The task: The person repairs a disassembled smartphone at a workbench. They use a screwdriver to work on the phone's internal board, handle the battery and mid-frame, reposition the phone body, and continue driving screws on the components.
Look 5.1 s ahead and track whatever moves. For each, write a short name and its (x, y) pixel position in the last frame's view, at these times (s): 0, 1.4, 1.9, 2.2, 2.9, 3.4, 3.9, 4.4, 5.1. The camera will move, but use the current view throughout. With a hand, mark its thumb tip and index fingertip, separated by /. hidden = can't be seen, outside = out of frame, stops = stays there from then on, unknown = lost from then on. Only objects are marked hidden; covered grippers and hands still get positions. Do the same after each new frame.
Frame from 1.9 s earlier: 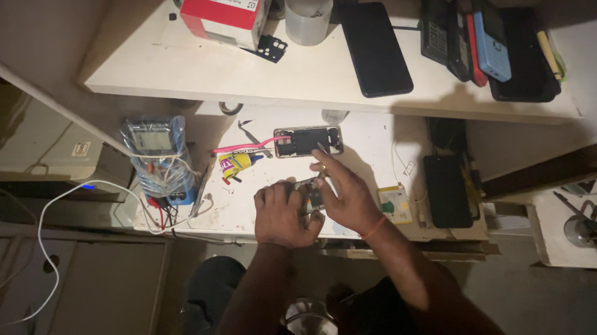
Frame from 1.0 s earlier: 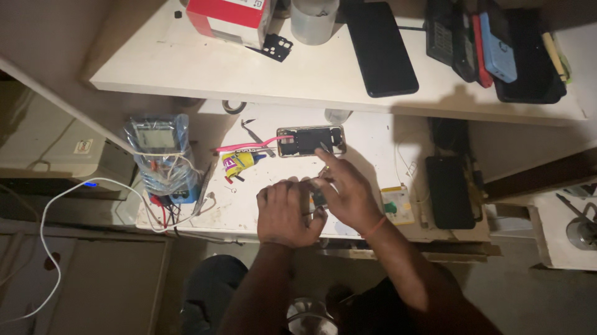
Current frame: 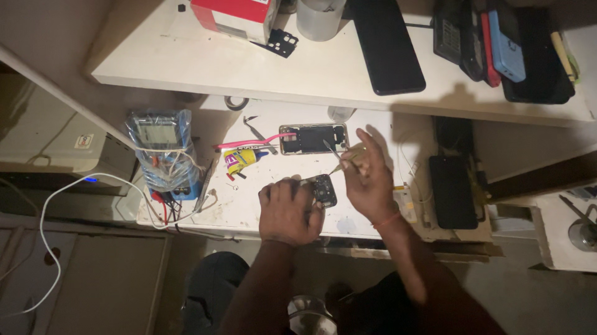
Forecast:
yellow-green precision screwdriver: (347, 158) (345, 170) (345, 175) stops
right hand: (344, 163)/(360, 128) (339, 179)/(344, 149) (339, 186)/(341, 151) (329, 186)/(329, 157) (337, 183)/(338, 148) (337, 180)/(337, 148) (337, 181)/(340, 148) (339, 178)/(339, 146) (335, 184)/(335, 151)

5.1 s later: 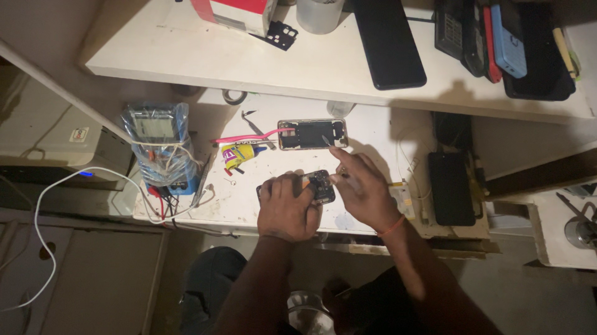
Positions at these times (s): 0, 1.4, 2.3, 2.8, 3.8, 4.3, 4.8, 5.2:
yellow-green precision screwdriver: (340, 174) (342, 173) (344, 172) (344, 169) (349, 165) (347, 163) (342, 166) (342, 165)
right hand: (333, 180)/(334, 147) (335, 181)/(337, 149) (336, 180)/(340, 145) (338, 179)/(340, 145) (346, 171)/(354, 138) (343, 169)/(350, 136) (341, 170)/(348, 138) (339, 171)/(345, 139)

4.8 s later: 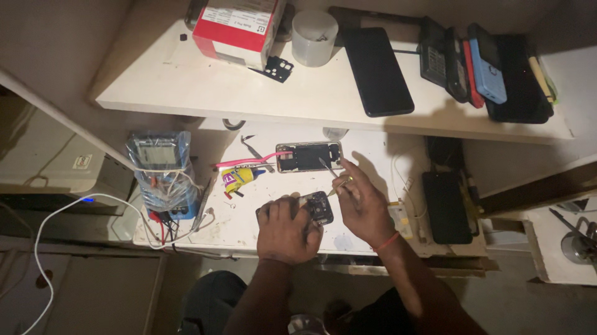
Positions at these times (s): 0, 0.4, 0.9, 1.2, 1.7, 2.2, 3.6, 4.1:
right hand: (338, 190)/(344, 159) (337, 191)/(341, 160) (326, 189)/(323, 167) (327, 190)/(322, 169) (328, 189)/(324, 156) (330, 190)/(332, 155) (333, 186)/(335, 154) (333, 185)/(334, 158)

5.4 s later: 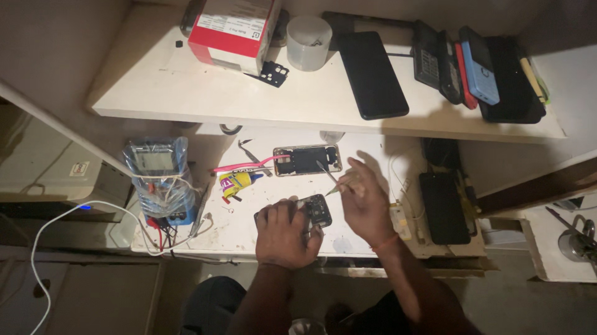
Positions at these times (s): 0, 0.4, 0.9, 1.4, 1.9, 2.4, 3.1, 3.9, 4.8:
yellow-green precision screwdriver: (342, 184) (373, 187) (364, 192) stops
black motherboard cover plate: (318, 210) (318, 210) (318, 210) (318, 207) (319, 209) (319, 211) (321, 213) (351, 208) hidden
left hand: (315, 231)/(303, 206) (314, 230)/(302, 207) (305, 229)/(292, 204) (310, 233)/(301, 200) (309, 232)/(299, 202) (311, 232)/(301, 203) (309, 231)/(301, 203) (309, 231)/(299, 202) (306, 222)/(300, 203)
right hand: (341, 189)/(349, 160) (362, 187)/(372, 184) (326, 209)/(333, 196) (311, 216)/(322, 206) (313, 219)/(316, 195) (328, 225)/(316, 198) (322, 205)/(318, 200) (358, 198)/(351, 196) (320, 227)/(322, 203)

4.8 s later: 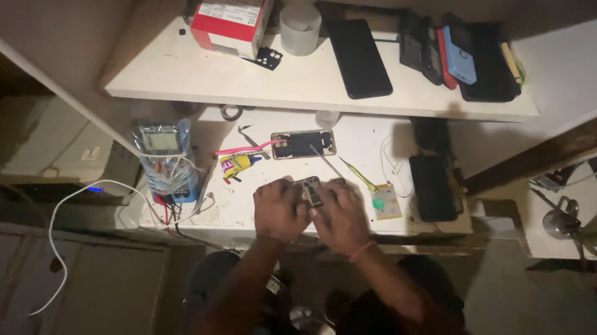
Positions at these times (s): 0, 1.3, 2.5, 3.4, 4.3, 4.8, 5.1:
opened smartphone body: (289, 197) (289, 198) (289, 198) (293, 196) (294, 188) (293, 182) (304, 177)
silver phone battery with green sticker: (386, 202) (386, 202) (386, 202) (384, 198) (371, 194) (363, 208) (364, 207)
white charging cable: (71, 195) (78, 212) (106, 259) (112, 250) stops
left hand: (303, 206)/(298, 188) (171, 169)/(166, 171) (174, 171)/(171, 167) (286, 219)/(270, 185) (295, 203)/(279, 182) (297, 198)/(271, 179) (293, 192)/(293, 181)
right hand: (316, 210)/(318, 186) (314, 213)/(320, 192) (316, 213)/(320, 191) (374, 207)/(392, 184) (371, 193)/(376, 175) (362, 205)/(364, 194) (361, 207)/(364, 198)

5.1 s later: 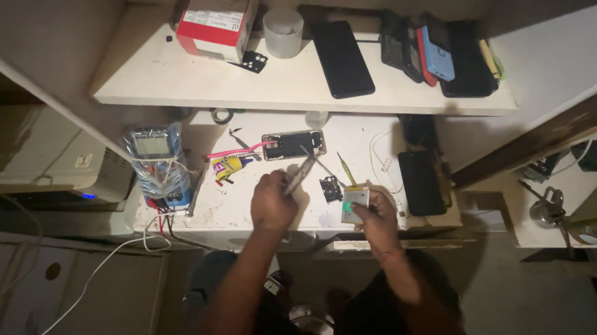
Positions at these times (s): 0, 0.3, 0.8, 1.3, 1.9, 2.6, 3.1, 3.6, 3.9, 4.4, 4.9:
opened smartphone body: (297, 178) (277, 180) (279, 193) (283, 196) stops
silver phone battery with green sticker: (355, 205) (356, 204) (302, 204) (281, 197) stops
left hand: (287, 193)/(286, 181) (280, 184)/(267, 179) (267, 196)/(260, 192) (267, 199)/(266, 195) (274, 206)/(266, 193) (272, 192)/(261, 193) (270, 197)/(264, 190) stops
right hand: (354, 205)/(357, 196) (359, 202)/(359, 195) (310, 205)/(308, 196) (285, 192)/(293, 188) (293, 208)/(291, 202) (298, 220)/(286, 209) (305, 202)/(293, 187) (312, 193)/(297, 193) (312, 190)/(301, 195) (314, 185)/(300, 183) (311, 197)/(296, 188)

